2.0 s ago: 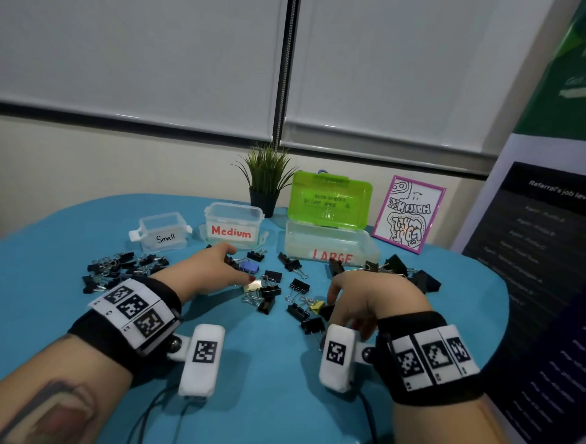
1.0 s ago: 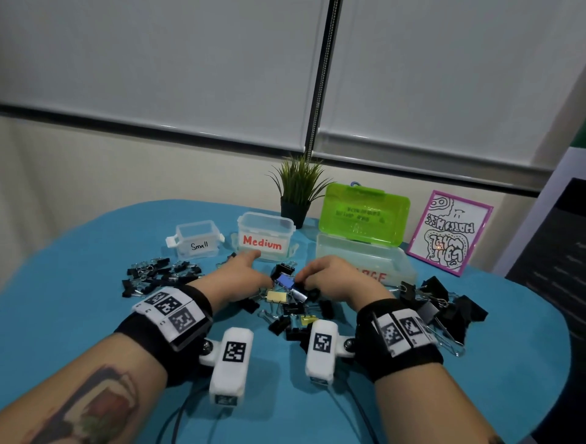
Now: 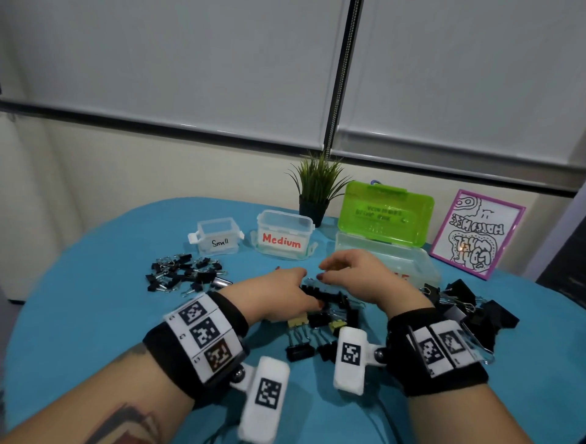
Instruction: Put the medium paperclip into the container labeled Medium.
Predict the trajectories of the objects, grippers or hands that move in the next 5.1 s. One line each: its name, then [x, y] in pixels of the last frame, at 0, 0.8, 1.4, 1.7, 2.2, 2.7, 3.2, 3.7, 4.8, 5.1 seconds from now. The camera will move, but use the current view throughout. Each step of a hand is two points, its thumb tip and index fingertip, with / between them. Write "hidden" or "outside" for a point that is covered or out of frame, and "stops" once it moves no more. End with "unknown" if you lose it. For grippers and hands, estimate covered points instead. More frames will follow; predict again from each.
bunch of black binder clips: hidden [286, 281] [286, 281] [286, 281] [286, 281] [292, 287] [295, 287] [295, 265] [294, 270] [289, 260]
left hand: [323, 301]/[306, 276] [225, 293]/[229, 286] [268, 290]/[268, 284] [271, 284]/[274, 281] [273, 256]/[282, 253] [300, 314]/[293, 289] [289, 295]/[289, 289] [285, 269]/[293, 268] [314, 251]/[318, 265] [297, 263]/[301, 256]
right hand: [316, 277]/[319, 270] [311, 327]/[316, 289] [302, 289]/[306, 269] [301, 298]/[300, 290] [305, 298]/[304, 287] [311, 280]/[309, 284] [308, 304]/[307, 294] [316, 267]/[317, 259] [306, 255]/[310, 250] [317, 253]/[314, 252]

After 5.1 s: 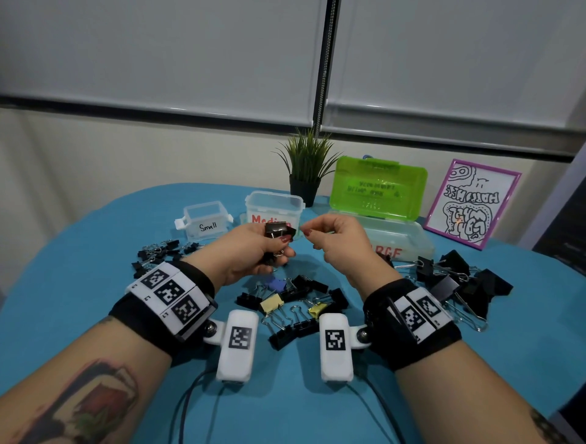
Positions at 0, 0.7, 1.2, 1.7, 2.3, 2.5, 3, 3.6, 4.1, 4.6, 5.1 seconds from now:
clear container labeled Medium: [274, 211] [274, 211] [274, 211] [274, 211] [271, 214] [272, 213] [272, 198] [280, 237] [325, 205] [316, 214] [310, 222]
bunch of black binder clips: [277, 240] [274, 240] [276, 240] [275, 238] [239, 209] [237, 208] [223, 181] [274, 217] hidden hidden hidden
left hand: [285, 242]/[290, 235] [284, 224]/[289, 234] [280, 222]/[288, 233] [290, 220]/[293, 230] [253, 203]/[256, 210] [251, 202]/[255, 208] [239, 178]/[242, 179] [288, 208]/[287, 202] [278, 256]/[292, 235] [284, 266]/[290, 259] [289, 297]/[289, 269]
right hand: [306, 231]/[303, 230] [301, 247]/[312, 239] [295, 226]/[302, 220] [295, 231]/[302, 228] [303, 220]/[285, 206] [300, 223]/[293, 217] [296, 204]/[303, 204] [302, 235]/[308, 232] [343, 205]/[349, 206] [332, 210]/[341, 210] [326, 218]/[336, 217]

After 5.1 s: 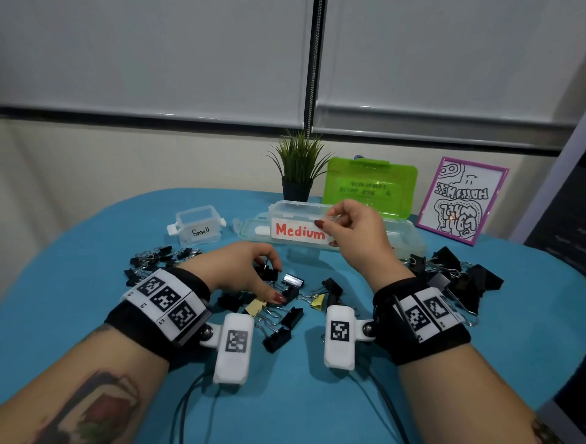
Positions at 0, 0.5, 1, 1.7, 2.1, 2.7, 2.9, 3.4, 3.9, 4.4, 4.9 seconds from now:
clear container labeled Medium: [301, 224] [300, 230] [277, 240] [281, 237] [278, 229] [277, 229] [276, 230] [274, 230] [298, 258] [276, 230] [271, 227]
bright yellow binder clip: [318, 300] [318, 300] [318, 300] [318, 300] [318, 300] [294, 297] stops
black binder clip: [332, 287] [332, 287] [332, 287] [332, 287] [331, 287] [318, 279] [319, 270] [321, 247] [324, 222] hidden hidden
left hand: [283, 299]/[282, 271] [273, 278]/[275, 270] [274, 218]/[264, 215] [287, 235]/[270, 222] [285, 224]/[265, 214] [286, 228]/[264, 218] [285, 228]/[263, 218] [281, 227]/[261, 219] [300, 267]/[290, 239] [285, 228]/[261, 212] [281, 222]/[255, 210]
right hand: [317, 219]/[327, 218] [315, 224]/[324, 221] [299, 240]/[304, 234] [307, 242]/[315, 224] [332, 329]/[319, 282] [309, 298]/[306, 284] [311, 292]/[310, 287] [319, 291]/[316, 291] [325, 214]/[327, 208] [324, 241]/[324, 229] [288, 295]/[279, 273]

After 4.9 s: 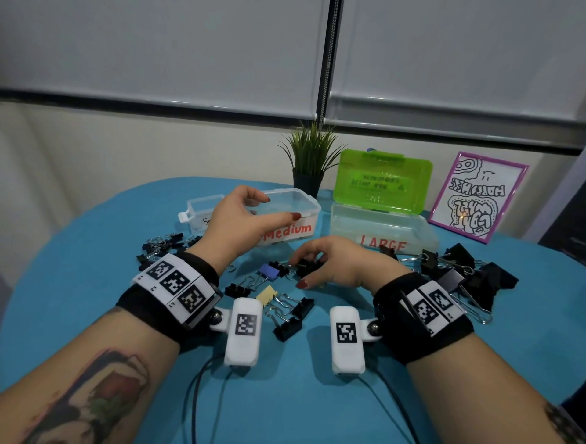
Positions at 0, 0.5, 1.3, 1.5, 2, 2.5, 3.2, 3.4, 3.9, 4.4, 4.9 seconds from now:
clear container labeled Medium: [284, 217] [279, 216] [300, 234] [285, 221] [278, 216] [279, 218] [301, 245] [301, 252] [264, 207] [270, 210] [272, 211]
pale yellow binder clip: [266, 295] [266, 295] [266, 295] [266, 295] [266, 295] [266, 295] [266, 295] [266, 295] [266, 295] [260, 289] [281, 284]
bright yellow binder clip: [313, 285] [313, 285] [313, 285] [313, 285] [306, 291] [323, 273] [323, 216] hidden hidden hidden hidden
black binder clip: [287, 329] [287, 329] [287, 329] [287, 329] [287, 329] [287, 329] [287, 329] [287, 329] [287, 329] [289, 306] hidden
black binder clip: [307, 265] [322, 255] [308, 219] hidden hidden hidden hidden hidden hidden hidden hidden
left hand: [295, 213]/[268, 199] [292, 210]/[262, 201] [310, 242]/[286, 200] [295, 217]/[260, 190] [289, 210]/[251, 189] [291, 213]/[254, 191] [311, 250]/[292, 214] [312, 256]/[297, 217] [276, 197]/[238, 181] [281, 201]/[243, 183] [282, 202]/[246, 185]
right hand: [298, 286]/[290, 264] [320, 270]/[313, 259] [319, 225]/[310, 197] [335, 225]/[329, 203] [311, 305]/[296, 270] [331, 274]/[325, 269] [333, 225]/[328, 216] [307, 234]/[296, 232] [291, 260]/[312, 254] [276, 315]/[269, 290] [301, 295]/[293, 278]

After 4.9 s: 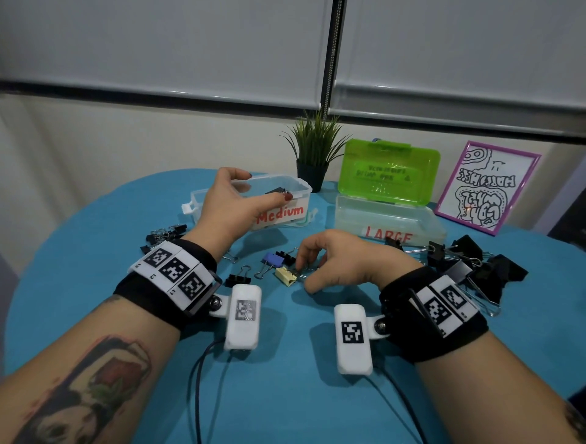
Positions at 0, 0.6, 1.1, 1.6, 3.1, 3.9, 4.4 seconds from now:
clear container labeled Medium: [276, 201] [278, 205] [302, 226] [271, 193] [293, 215] [264, 192] [269, 196]
blue binder clip: [273, 260] [273, 260] [273, 260] [273, 260] [273, 260] [279, 270] hidden
black binder clip: [238, 280] [238, 280] [238, 280] [238, 280] [238, 280] [264, 276] [313, 256]
left hand: [286, 192]/[250, 175] [288, 197]/[255, 178] [309, 231]/[290, 194] [282, 184]/[241, 163] [302, 215]/[274, 183] [277, 181]/[236, 163] [280, 187]/[241, 167]
right hand: [306, 286]/[298, 270] [329, 239]/[322, 231] [336, 184]/[334, 163] [278, 286]/[264, 245] [317, 195]/[321, 177] [258, 297]/[245, 278] [313, 264]/[301, 268]

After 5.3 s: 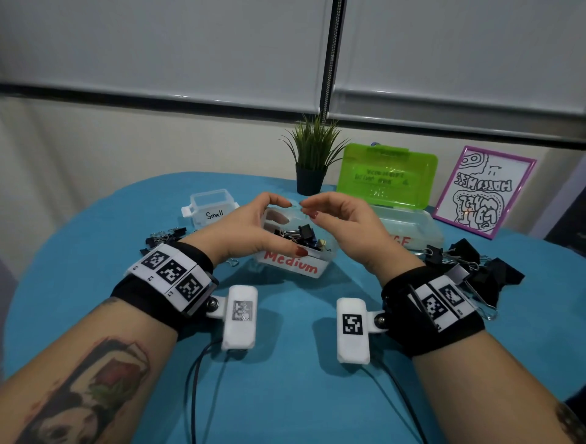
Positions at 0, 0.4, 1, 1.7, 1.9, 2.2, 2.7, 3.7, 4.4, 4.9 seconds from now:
clear container labeled Medium: [296, 247] [279, 245] [260, 232] [277, 235] [276, 236] [275, 235] [274, 243] [281, 240] stops
clear lid with yellow sticker: [286, 216] [286, 216] [286, 216] [286, 216] [285, 211] [287, 212] [288, 214] [311, 156] [327, 161] [287, 197]
left hand: [302, 255]/[292, 210] [284, 248]/[275, 211] [271, 231]/[248, 197] [281, 237]/[261, 202] [278, 237]/[260, 199] [272, 235]/[262, 196] [267, 245]/[271, 202] [227, 270]/[222, 251] [258, 197]/[249, 196] [250, 175]/[257, 197]
right hand: [314, 216]/[304, 207] [318, 230]/[303, 222] [308, 234]/[293, 220] [301, 238]/[291, 232] [308, 233]/[301, 231] [315, 229]/[306, 229] [314, 224]/[313, 227] [341, 171]/[330, 176] [358, 184]/[346, 187] [314, 192]/[309, 206]

